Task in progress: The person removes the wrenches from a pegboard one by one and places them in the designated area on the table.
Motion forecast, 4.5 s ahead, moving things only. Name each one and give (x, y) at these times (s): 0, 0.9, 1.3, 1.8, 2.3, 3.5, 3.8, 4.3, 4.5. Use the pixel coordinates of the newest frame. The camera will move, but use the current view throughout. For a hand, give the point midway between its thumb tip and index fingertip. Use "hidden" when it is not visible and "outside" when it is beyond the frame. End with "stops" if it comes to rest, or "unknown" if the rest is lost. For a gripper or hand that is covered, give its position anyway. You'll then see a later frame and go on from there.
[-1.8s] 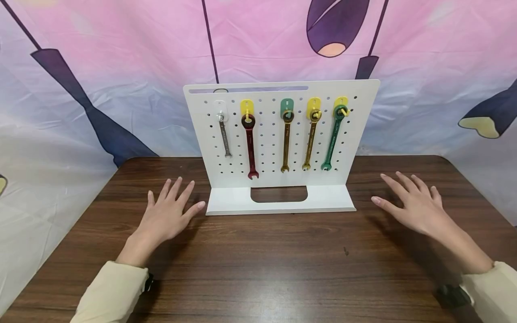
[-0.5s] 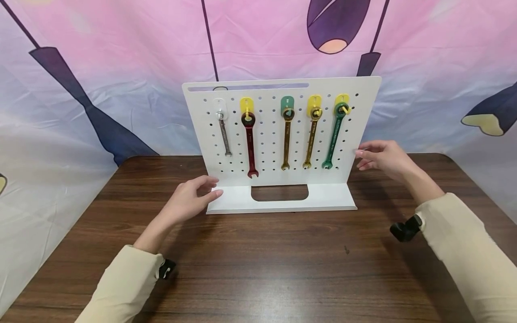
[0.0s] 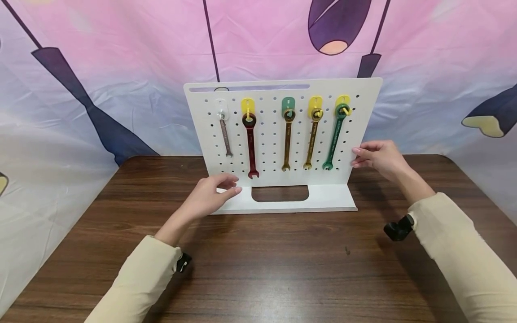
green wrench: (335, 137) (335, 137) (335, 137) (335, 137) (336, 137) (342, 149) (344, 152) (351, 153) (347, 162)
left hand: (233, 185) (279, 178) (305, 164) (322, 150) (326, 140) (337, 140) (339, 141) (345, 140) (340, 147)

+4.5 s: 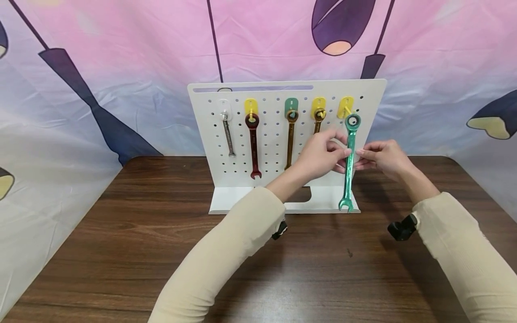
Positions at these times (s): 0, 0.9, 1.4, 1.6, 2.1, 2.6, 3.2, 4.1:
green wrench: (350, 162) (307, 206) (307, 223) (307, 228) (310, 245) (310, 252) (311, 256) (312, 256)
left hand: (344, 148) (299, 192) (298, 209) (299, 214) (301, 228) (301, 235) (299, 240) (300, 234)

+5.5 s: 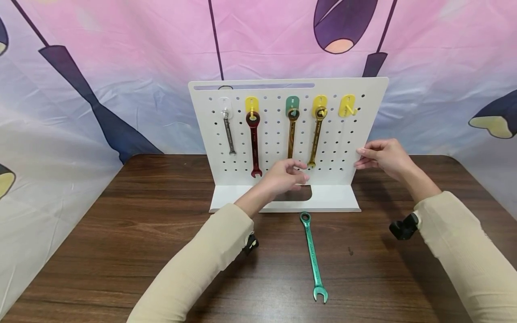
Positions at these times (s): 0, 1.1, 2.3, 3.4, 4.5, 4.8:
gold wrench: (317, 138) (317, 138) (322, 148) (327, 154) (330, 154) (326, 161)
left hand: (302, 173) (308, 142) (316, 142) (321, 144) (323, 143) (320, 150)

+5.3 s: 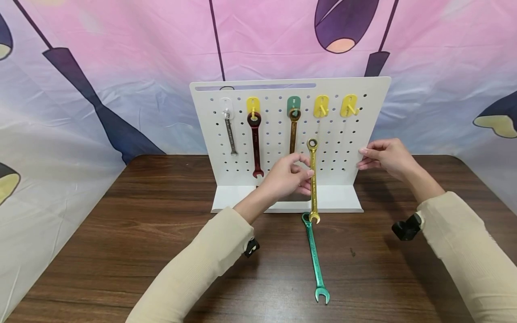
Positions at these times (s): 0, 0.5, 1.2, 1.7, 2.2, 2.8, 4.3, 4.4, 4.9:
gold wrench: (313, 181) (301, 201) (292, 221) (291, 232) (291, 242) (291, 252) stops
left hand: (307, 171) (294, 190) (285, 211) (283, 222) (283, 232) (282, 240) (279, 223) (278, 220) (277, 197)

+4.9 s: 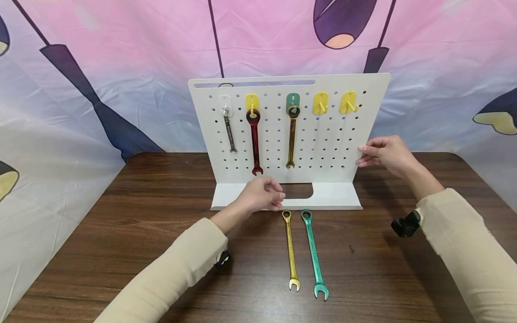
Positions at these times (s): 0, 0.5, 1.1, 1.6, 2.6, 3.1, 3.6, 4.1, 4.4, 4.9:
gold wrench: (292, 137) (292, 137) (292, 137) (292, 138) (294, 145) (296, 146) (296, 148) stops
left hand: (277, 195) (280, 166) (283, 145) (286, 139) (287, 142) (289, 144) stops

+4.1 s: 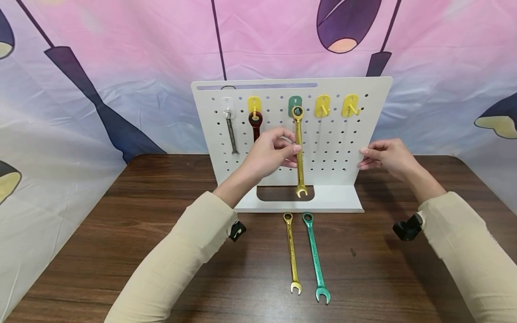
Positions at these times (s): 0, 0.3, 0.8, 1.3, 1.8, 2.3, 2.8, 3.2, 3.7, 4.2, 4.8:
gold wrench: (300, 152) (301, 151) (300, 153) (297, 162) (288, 183) (278, 201) (273, 214) (272, 220) (272, 230) (272, 243) (272, 251)
left hand: (294, 146) (295, 144) (294, 148) (290, 157) (282, 178) (271, 195) (266, 206) (264, 212) (263, 223) (265, 235) (265, 240)

